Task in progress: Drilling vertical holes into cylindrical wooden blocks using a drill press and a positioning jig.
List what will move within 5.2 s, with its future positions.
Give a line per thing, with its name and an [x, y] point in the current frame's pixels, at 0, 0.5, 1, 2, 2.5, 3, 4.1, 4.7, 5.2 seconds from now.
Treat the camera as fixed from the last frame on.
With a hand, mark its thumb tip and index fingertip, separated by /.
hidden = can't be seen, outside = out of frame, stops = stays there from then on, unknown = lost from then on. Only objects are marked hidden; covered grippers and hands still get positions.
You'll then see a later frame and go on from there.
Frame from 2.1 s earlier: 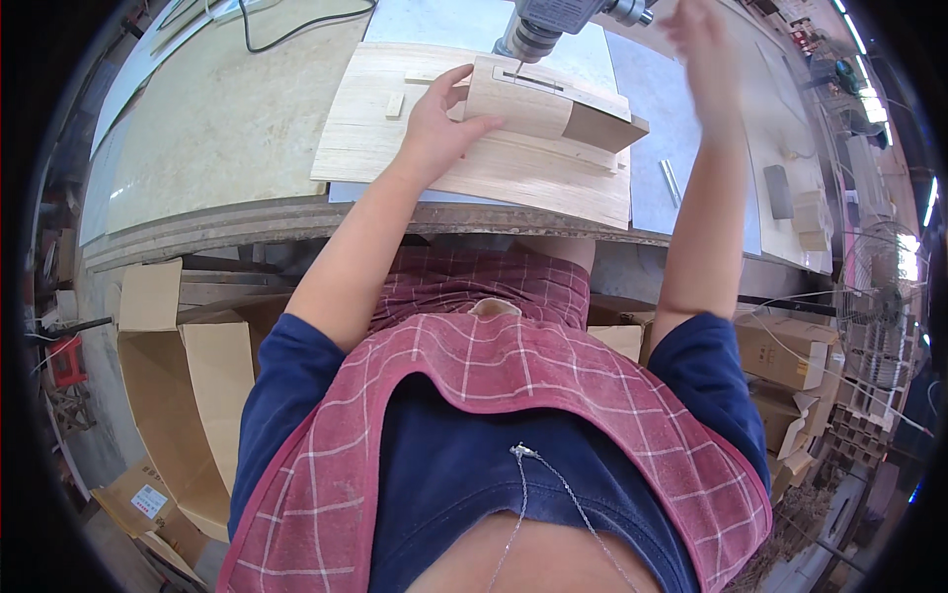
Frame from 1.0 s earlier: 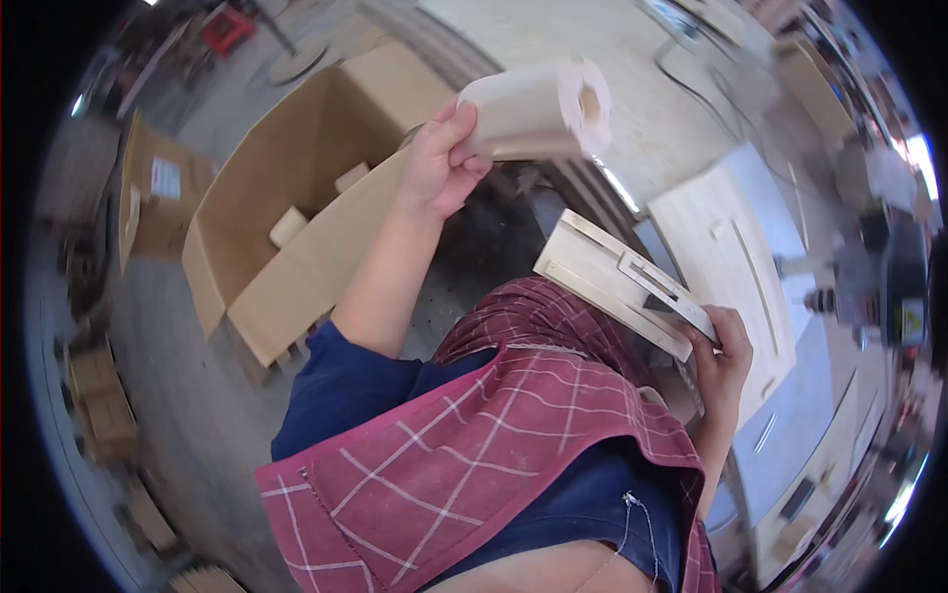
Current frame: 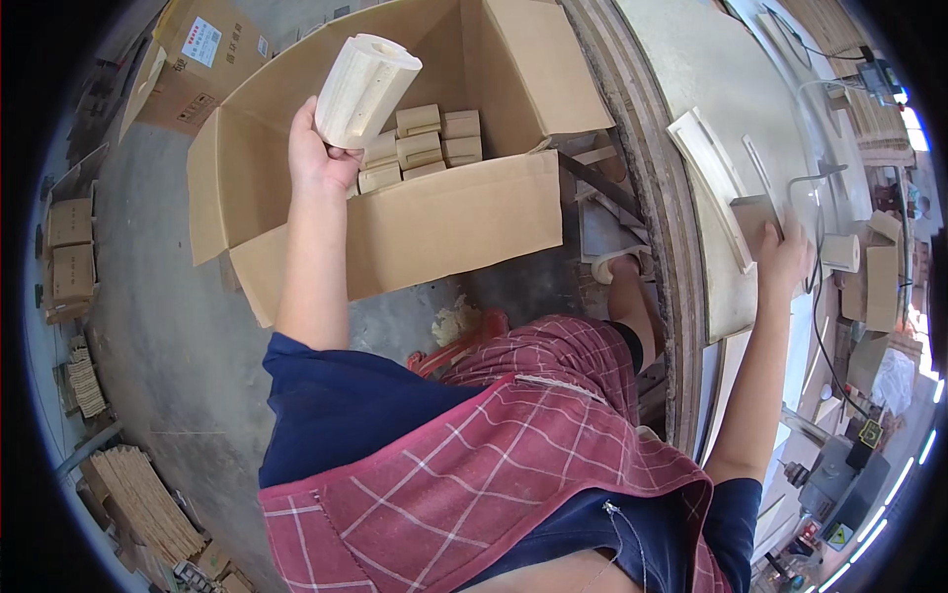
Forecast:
cylindrical wooden block: [364, 92] [424, 105] [468, 157] [474, 188] hidden hidden hidden hidden hidden
wooden positioning jig with slotted guide: [736, 200] [743, 204] [743, 204] [743, 204] [743, 204] [743, 204] [743, 204] [726, 191] [712, 504]
left hand: [313, 101]/[332, 97] [393, 91]/[389, 90] [456, 142]/[437, 137] [478, 211]/[459, 199] [481, 174]/[483, 172] [501, 132]/[503, 134] [502, 189]/[496, 138] [508, 153]/[496, 123] [517, 125]/[490, 91]
right hand: [767, 220]/[787, 205] [648, 163]/[671, 114] [645, 156]/[661, 119] [647, 158]/[661, 117] [642, 158]/[661, 121] [626, 154]/[652, 119] [617, 140]/[637, 113] [737, 206]/[740, 203] [697, 520]/[720, 516]

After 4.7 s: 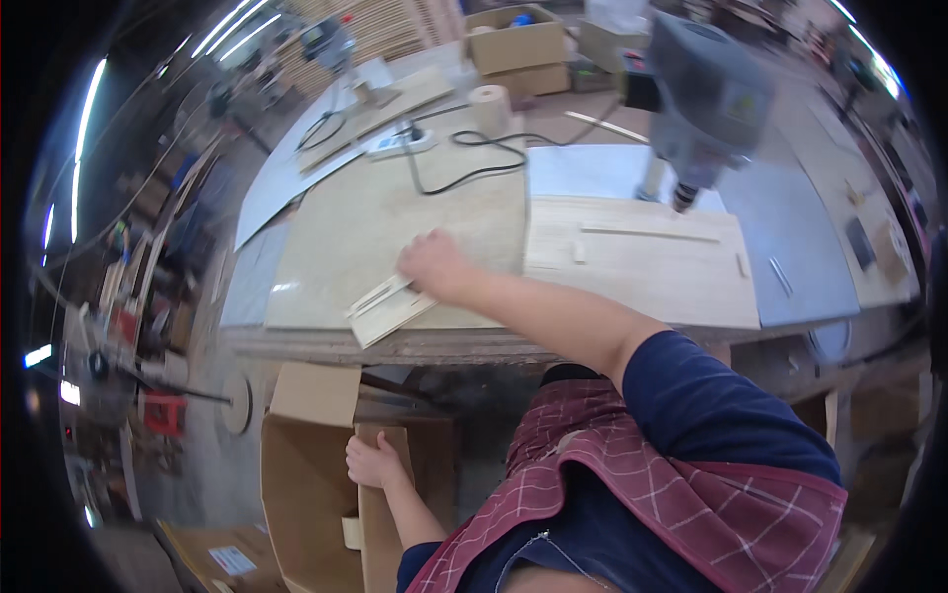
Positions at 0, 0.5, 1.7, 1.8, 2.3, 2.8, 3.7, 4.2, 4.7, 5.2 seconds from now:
wooden positioning jig with slotted guide: [397, 301] [690, 341] [803, 259] [803, 259] [803, 259] [803, 259] [803, 259] [803, 259] [803, 255] [812, 264]
cylindrical wooden block: hidden hidden hidden hidden [778, 485] [721, 502] [758, 464] [781, 366] [611, 340] [536, 290]
small shiny metal strip: [781, 276] [781, 276] [734, 244] [732, 241] [757, 255] stops
left hand: [381, 437]/[355, 441] [361, 427]/[334, 436] [505, 382]/[495, 366] [513, 384]/[504, 366] [528, 381]/[522, 360] [542, 379]/[536, 361] [638, 383]/[650, 364] [750, 396]/[734, 313] [554, 346]/[552, 312] [482, 288]/[501, 282]
right hand: [416, 283]/[415, 276] [727, 338]/[728, 308] [735, 257]/[741, 254] [730, 251]/[737, 246] [762, 440]/[766, 434] [722, 478]/[719, 484] [756, 474]/[762, 474] [768, 399]/[766, 364] [821, 270]/[833, 261] [722, 319]/[746, 289]

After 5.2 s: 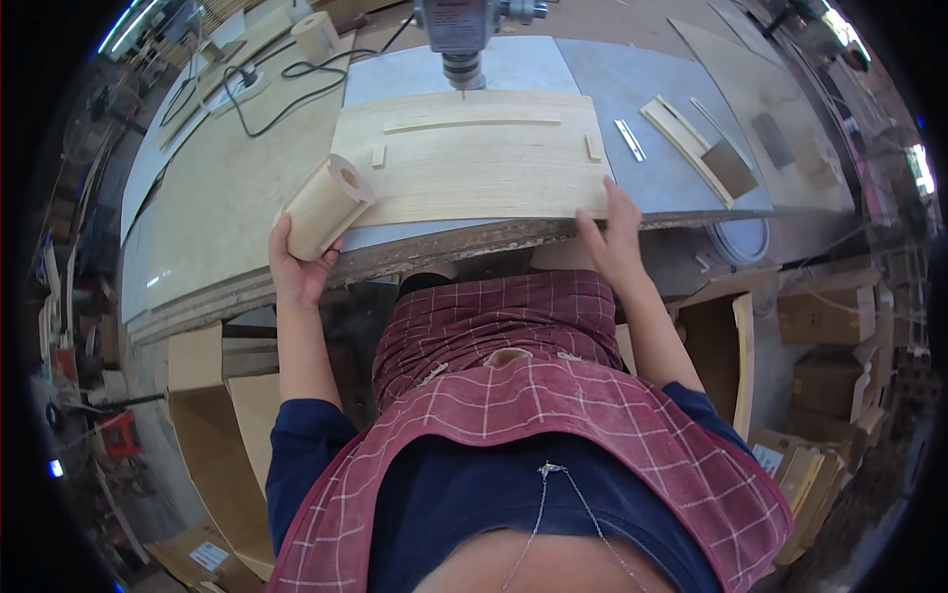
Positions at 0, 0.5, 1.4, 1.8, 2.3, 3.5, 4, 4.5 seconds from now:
wooden positioning jig with slotted guide: [705, 151] [705, 151] [705, 151] [706, 155] [576, 168] [512, 167] stops
cylindrical wooden block: [326, 208] [341, 211] [325, 245] [323, 257] [364, 210] [396, 174] [383, 184] [396, 180]
left hand: [283, 217]/[311, 206] [304, 207]/[327, 206] [286, 247]/[305, 235] [261, 271]/[290, 247] [303, 207]/[345, 199] [442, 203]/[383, 163] [408, 191]/[343, 148] [396, 170]/[378, 133]
right hand: [582, 213]/[613, 179] [579, 205]/[600, 176] [606, 189]/[625, 161] [731, 170]/[751, 160] [656, 170]/[661, 149] [554, 155]/[560, 134] [550, 160]/[554, 140] [550, 158]/[553, 138]

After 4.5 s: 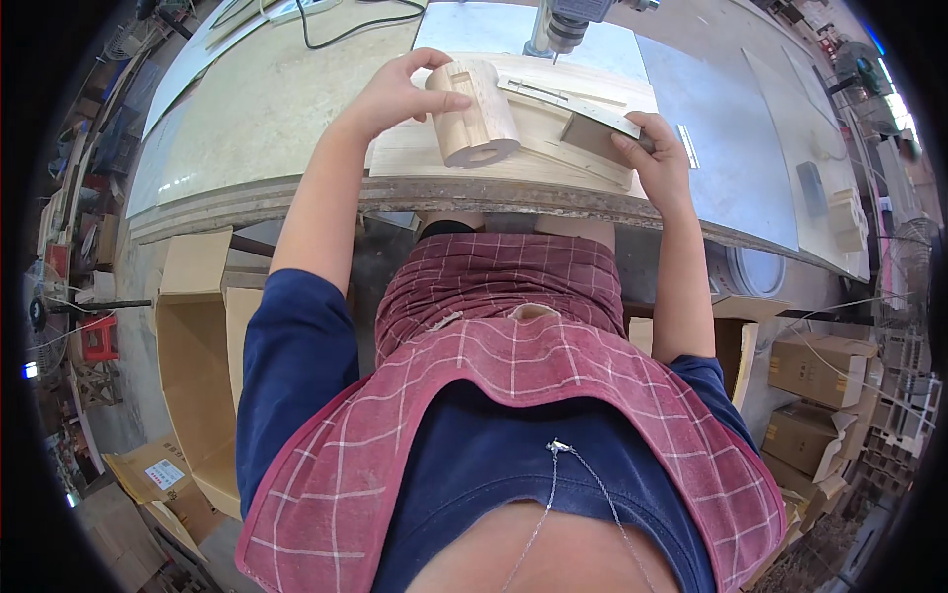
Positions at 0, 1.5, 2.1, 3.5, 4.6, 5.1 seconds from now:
wooden positioning jig with slotted guide: [581, 136] [579, 145] [607, 140] [588, 105] stops
cylindrical wooden block: [472, 113] [489, 133] [542, 134] [526, 96] stops
drill press feed lever with red knob: hidden hidden hidden hidden [667, 20] [654, 47]
left hand: [467, 106]/[451, 71] [460, 91]/[450, 97] [529, 161]/[483, 99] [520, 119]/[474, 71] stops
right hand: [613, 138]/[621, 121] [625, 142]/[628, 124] [613, 150]/[649, 115] unknown

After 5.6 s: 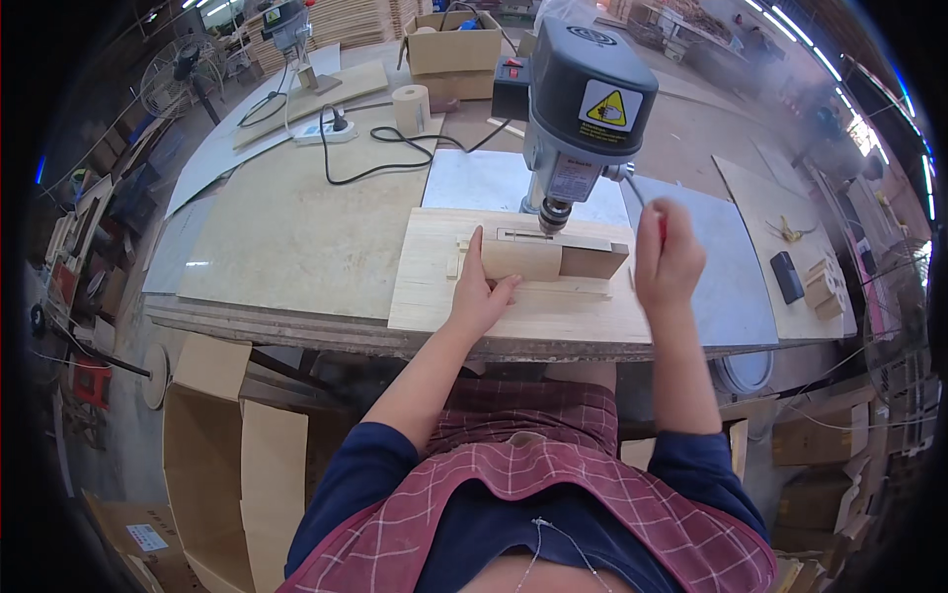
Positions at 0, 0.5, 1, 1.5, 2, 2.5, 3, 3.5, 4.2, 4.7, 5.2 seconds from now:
wooden positioning jig with slotted guide: [578, 264] [603, 263] [603, 264] [595, 262] [602, 264] [603, 263] [593, 287] [582, 325] [594, 282] [578, 259] [581, 262]
cylindrical wooden block: [520, 256] [548, 253] [549, 253] [548, 253] [549, 253] [548, 252] [532, 276] [455, 318] [539, 269] [524, 248] [526, 251]
drill press feed lever with red knob: [641, 199] [650, 134] [642, 176] [627, 206] [637, 193] [633, 137] hidden hidden hidden hidden [703, 109]
left hand: [515, 279]/[476, 231] [543, 278]/[502, 227] [545, 278]/[503, 228] [545, 278]/[504, 226] [544, 277]/[505, 227] [539, 282]/[504, 228] [504, 300]/[482, 239] [434, 286]/[417, 274] [529, 265]/[502, 235] [520, 268]/[480, 225] [519, 274]/[482, 228]
right hand: [648, 211]/[647, 203] [664, 88]/[666, 107] [653, 188]/[651, 193] [614, 236]/[614, 235] [634, 222]/[633, 225] [643, 57]/[646, 71] [614, 286]/[617, 266] [629, 325]/[636, 302] [607, 275]/[615, 259] [587, 257]/[601, 225] [719, 50]/[712, 45]

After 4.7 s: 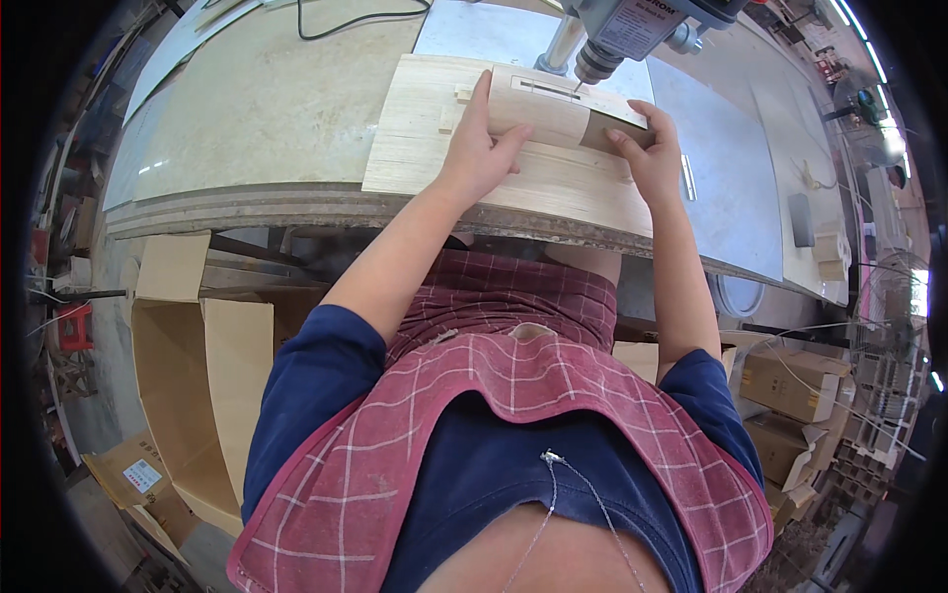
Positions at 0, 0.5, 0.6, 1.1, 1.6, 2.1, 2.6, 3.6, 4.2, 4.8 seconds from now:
wooden positioning jig with slotted guide: [600, 133] [605, 137] [606, 135] [604, 136] [604, 135] [604, 134] [630, 145] stops
cylindrical wooden block: [538, 110] [540, 114] [539, 112] [537, 110] [538, 110] [540, 109] [568, 117] stops
drill press feed lever with red knob: hidden [778, 28] [771, 30] [732, 41] [697, 69] [686, 79] [712, 32] [689, 80] [694, 77] hidden
left hand: [531, 132]/[486, 79] [528, 138]/[487, 83] [527, 136]/[486, 83] [528, 133]/[486, 81] [530, 134]/[488, 81] [530, 132]/[486, 77] [556, 140]/[514, 85] [559, 141]/[518, 84] [557, 146]/[519, 89] [558, 144]/[520, 79]

